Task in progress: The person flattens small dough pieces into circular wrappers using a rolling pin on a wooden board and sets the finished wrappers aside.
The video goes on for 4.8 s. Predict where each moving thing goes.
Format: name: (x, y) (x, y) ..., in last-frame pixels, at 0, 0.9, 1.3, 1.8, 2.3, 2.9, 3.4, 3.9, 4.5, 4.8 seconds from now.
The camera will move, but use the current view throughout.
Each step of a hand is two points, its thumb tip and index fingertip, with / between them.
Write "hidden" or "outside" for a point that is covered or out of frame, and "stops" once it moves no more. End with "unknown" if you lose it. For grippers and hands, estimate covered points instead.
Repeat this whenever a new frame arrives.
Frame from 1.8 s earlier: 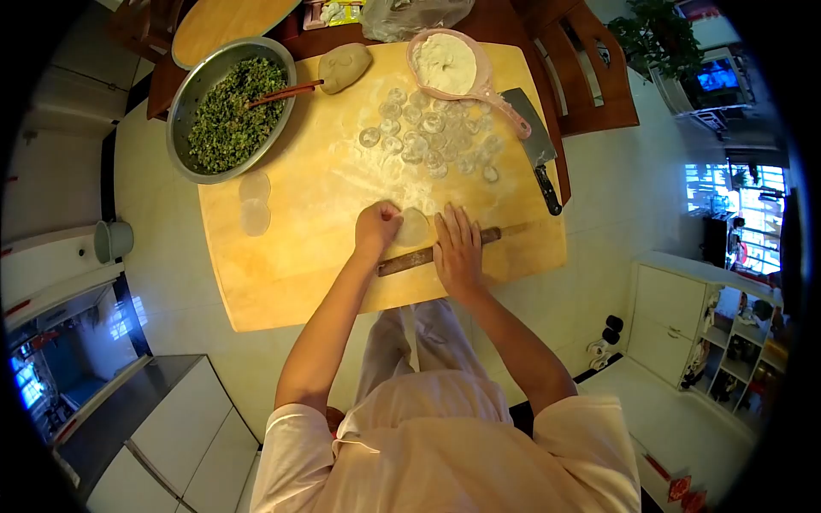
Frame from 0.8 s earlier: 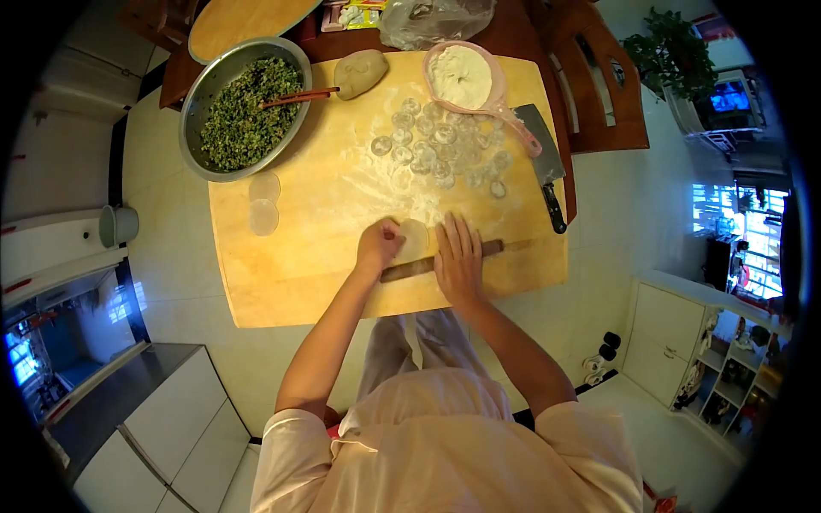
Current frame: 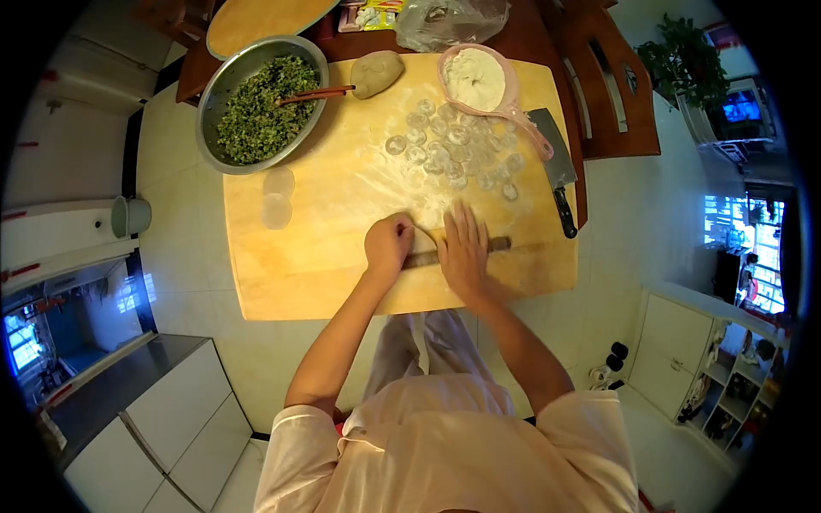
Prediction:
wooden rolling pin: (449, 253) (464, 248) (500, 239) (501, 247) (466, 265) (459, 249) (455, 250) (457, 262) (456, 259) (454, 267)
round dough wrapper: (421, 240) (319, 244) (280, 246) stops
round dough wrapper: (395, 145) (395, 145) (399, 145) (403, 249) (385, 213) hidden hidden (438, 246) (435, 242) (433, 240)
left hand: (407, 226)/(406, 232) (319, 204)/(321, 191) (399, 145)/(390, 141) (401, 268)/(401, 257) (382, 217)/(381, 216) (441, 237)/(442, 234) (440, 233)/(438, 231) (434, 235)/(432, 232) (428, 245)/(428, 235) (427, 230)/(424, 229)
right hand: (441, 242)/(450, 214) (471, 260)/(474, 241) (507, 253)/(509, 232) (507, 263)/(512, 241) (476, 276)/(471, 261) (457, 221)/(462, 192) (454, 218)/(463, 189) (456, 247)/(463, 221) (452, 237)/(461, 209) (451, 250)/(460, 222)

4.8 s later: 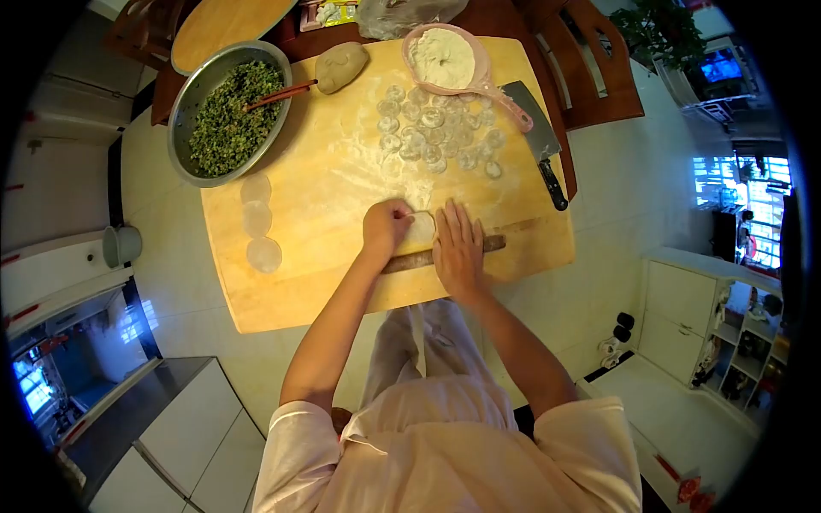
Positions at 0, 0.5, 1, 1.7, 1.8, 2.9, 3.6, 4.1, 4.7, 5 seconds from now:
wooden rolling pin: (443, 254) (441, 253) (437, 242) (434, 240) (436, 258) (427, 230) (433, 256) (431, 260) (429, 241) (431, 249)
round dough wrapper: (418, 228) (415, 233) (414, 230) (413, 226) (411, 228) (409, 222) (399, 233) stops
left hand: (410, 219)/(408, 218) (408, 224)/(405, 226) (407, 230)/(405, 224) (405, 216)/(405, 217) (401, 224)/(400, 223) (405, 221)/(403, 222) (394, 219)/(392, 219) (389, 218)/(387, 221) (395, 228)/(388, 229) (388, 214)/(386, 217)
right hand: (437, 236)/(443, 206) (438, 239)/(442, 209) (431, 219)/(434, 189) (426, 216)/(432, 184) (433, 242)/(437, 211) (420, 189)/(424, 159) (427, 244)/(432, 214) (429, 252)/(431, 223) (421, 216)/(423, 186) (421, 235)/(423, 204)

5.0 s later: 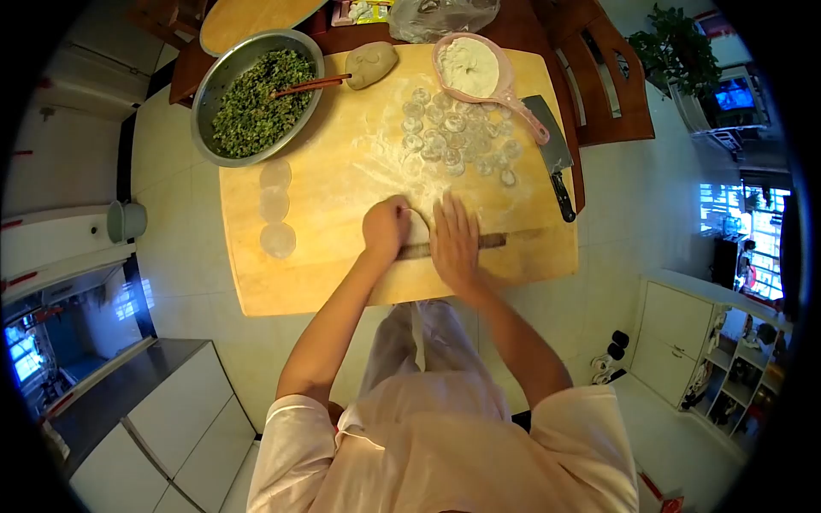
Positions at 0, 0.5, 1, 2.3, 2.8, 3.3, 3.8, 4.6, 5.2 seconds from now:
wooden rolling pin: (444, 248) (445, 246) (440, 239) (436, 245) (439, 243) (435, 261) (462, 250) (477, 228) (469, 223)
round dough wrapper: (416, 227) (426, 232) hidden (407, 230) (406, 227) (264, 201) (254, 198) stops
round dough wrapper: hidden hidden hidden hidden hidden hidden (424, 166) (453, 217) (448, 214)
left hand: (406, 211)/(403, 213) (414, 222)/(410, 218) (427, 216)/(423, 216) (400, 227)/(396, 227) (402, 229)/(398, 226) (256, 210)/(260, 206) (420, 170)/(420, 158) (444, 217)/(447, 212) (443, 206)/(443, 206)
right hand: (435, 233)/(440, 203) (448, 230)/(455, 201) (447, 211)/(457, 182) (440, 228)/(448, 199) (435, 223)/(440, 197) (437, 273)/(437, 247) (467, 265)/(468, 242) (470, 206)/(476, 182) (465, 198)/(472, 171)

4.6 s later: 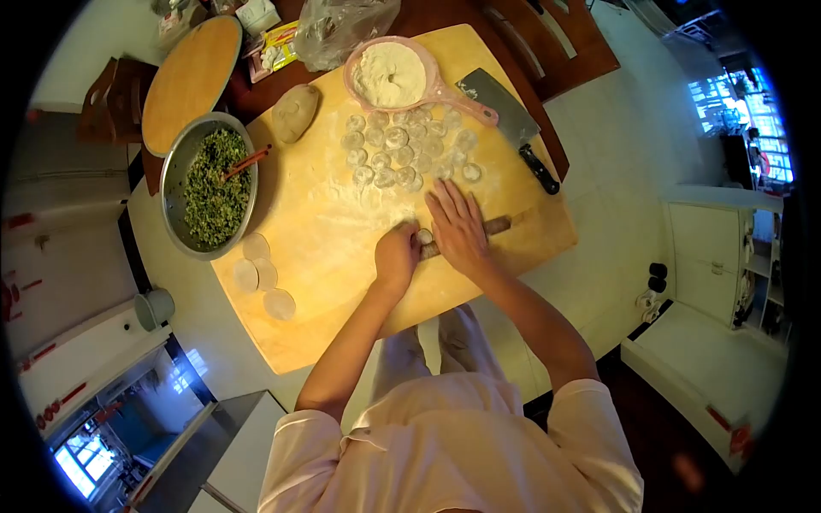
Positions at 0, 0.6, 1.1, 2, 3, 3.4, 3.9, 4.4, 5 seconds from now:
wooden rolling pin: (450, 241) (440, 240) (441, 252) (437, 256) (431, 246) (433, 255) (429, 246) (425, 244) (417, 228)
round dough wrapper: (425, 236) (421, 233) (413, 242) (411, 241) (406, 238) (409, 240) (405, 239) (401, 236) (396, 240)
left hand: (416, 239)/(418, 233) (413, 227)/(414, 226) (404, 233)/(404, 230) (398, 234)/(399, 232) (399, 240)/(398, 235) (398, 241)/(395, 239) (394, 242)/(393, 241) (394, 241)/(389, 242) (387, 235)/(387, 234)
right hand: (436, 221)/(434, 196) (429, 215)/(426, 186) (433, 239)/(431, 209) (427, 235)/(430, 205) (422, 223)/(421, 193) (427, 243)/(426, 215) (415, 225)/(415, 195) (413, 220)/(412, 191) (398, 195)/(397, 167)

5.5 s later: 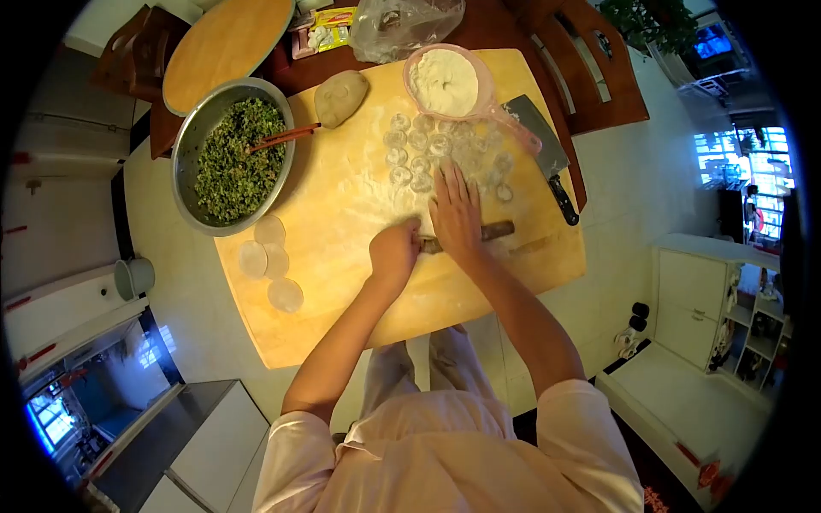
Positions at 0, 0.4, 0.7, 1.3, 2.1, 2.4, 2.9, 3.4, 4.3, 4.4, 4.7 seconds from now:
wooden rolling pin: (450, 240) (455, 263) (457, 264) (467, 287) (473, 284) (463, 266) (460, 265) (464, 270) (455, 261) (459, 275) (452, 260)
round dough wrapper: (418, 248) (414, 249) (417, 250) (475, 255) (460, 257) (463, 250) (456, 251) (452, 253) (444, 248) (440, 258) (440, 250)
left hand: (418, 238)/(412, 238) (402, 246)/(400, 244) (408, 239)/(406, 238) (462, 249)/(458, 250) (451, 254)/(450, 252) (457, 241)/(456, 241) (450, 244)/(448, 243) (445, 243)/(444, 241) (436, 244)/(435, 244) (431, 243)/(431, 244) (434, 252)/(432, 245)
right hand: (435, 204)/(440, 176) (447, 244)/(446, 216) (445, 248)/(448, 219) (476, 299)/(475, 281) (486, 264)/(493, 238) (478, 229)/(487, 203) (471, 230)/(478, 203) (470, 239)/(476, 212) (456, 222)/(464, 192) (462, 253)/(468, 223) (452, 224)/(457, 196)

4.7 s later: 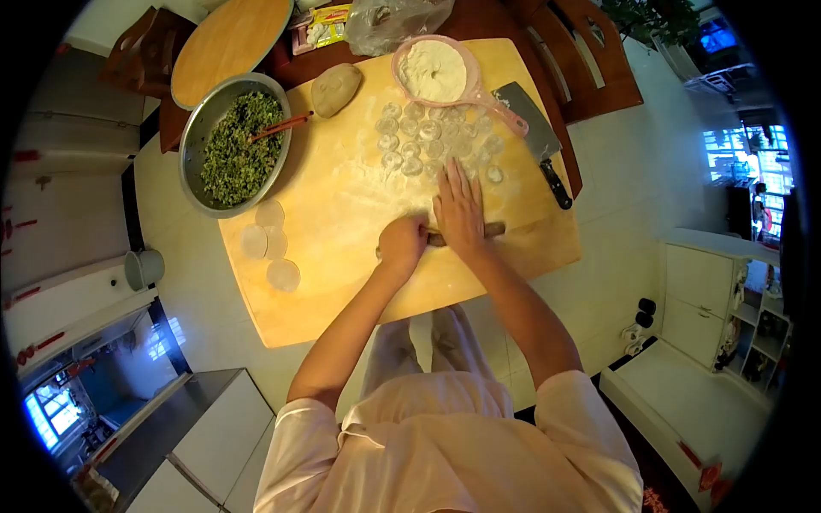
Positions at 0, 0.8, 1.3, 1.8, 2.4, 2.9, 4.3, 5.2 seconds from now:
wooden rolling pin: (440, 240) (445, 272) (441, 276) (442, 276) (506, 241) (470, 241) (446, 234) (445, 244)
round dough wrapper: (431, 232) (418, 240) (365, 247) (250, 280) stops
small floured dough piece: hidden hidden hidden hidden hidden (440, 170) (430, 222) (425, 230)
left hand: (423, 232)/(423, 226) (408, 232)/(408, 234) (346, 249)/(348, 246) (331, 290)/(309, 278) (420, 199)/(404, 176) (431, 172)/(435, 160) (426, 218)/(424, 215) (417, 223)/(416, 221)
right hand: (440, 204)/(444, 177) (449, 261)/(451, 236) (450, 276)/(448, 256) (450, 285)/(447, 264) (515, 259)/(524, 240) (478, 252)/(474, 237) (441, 207)/(446, 180) (440, 225)/(443, 197)

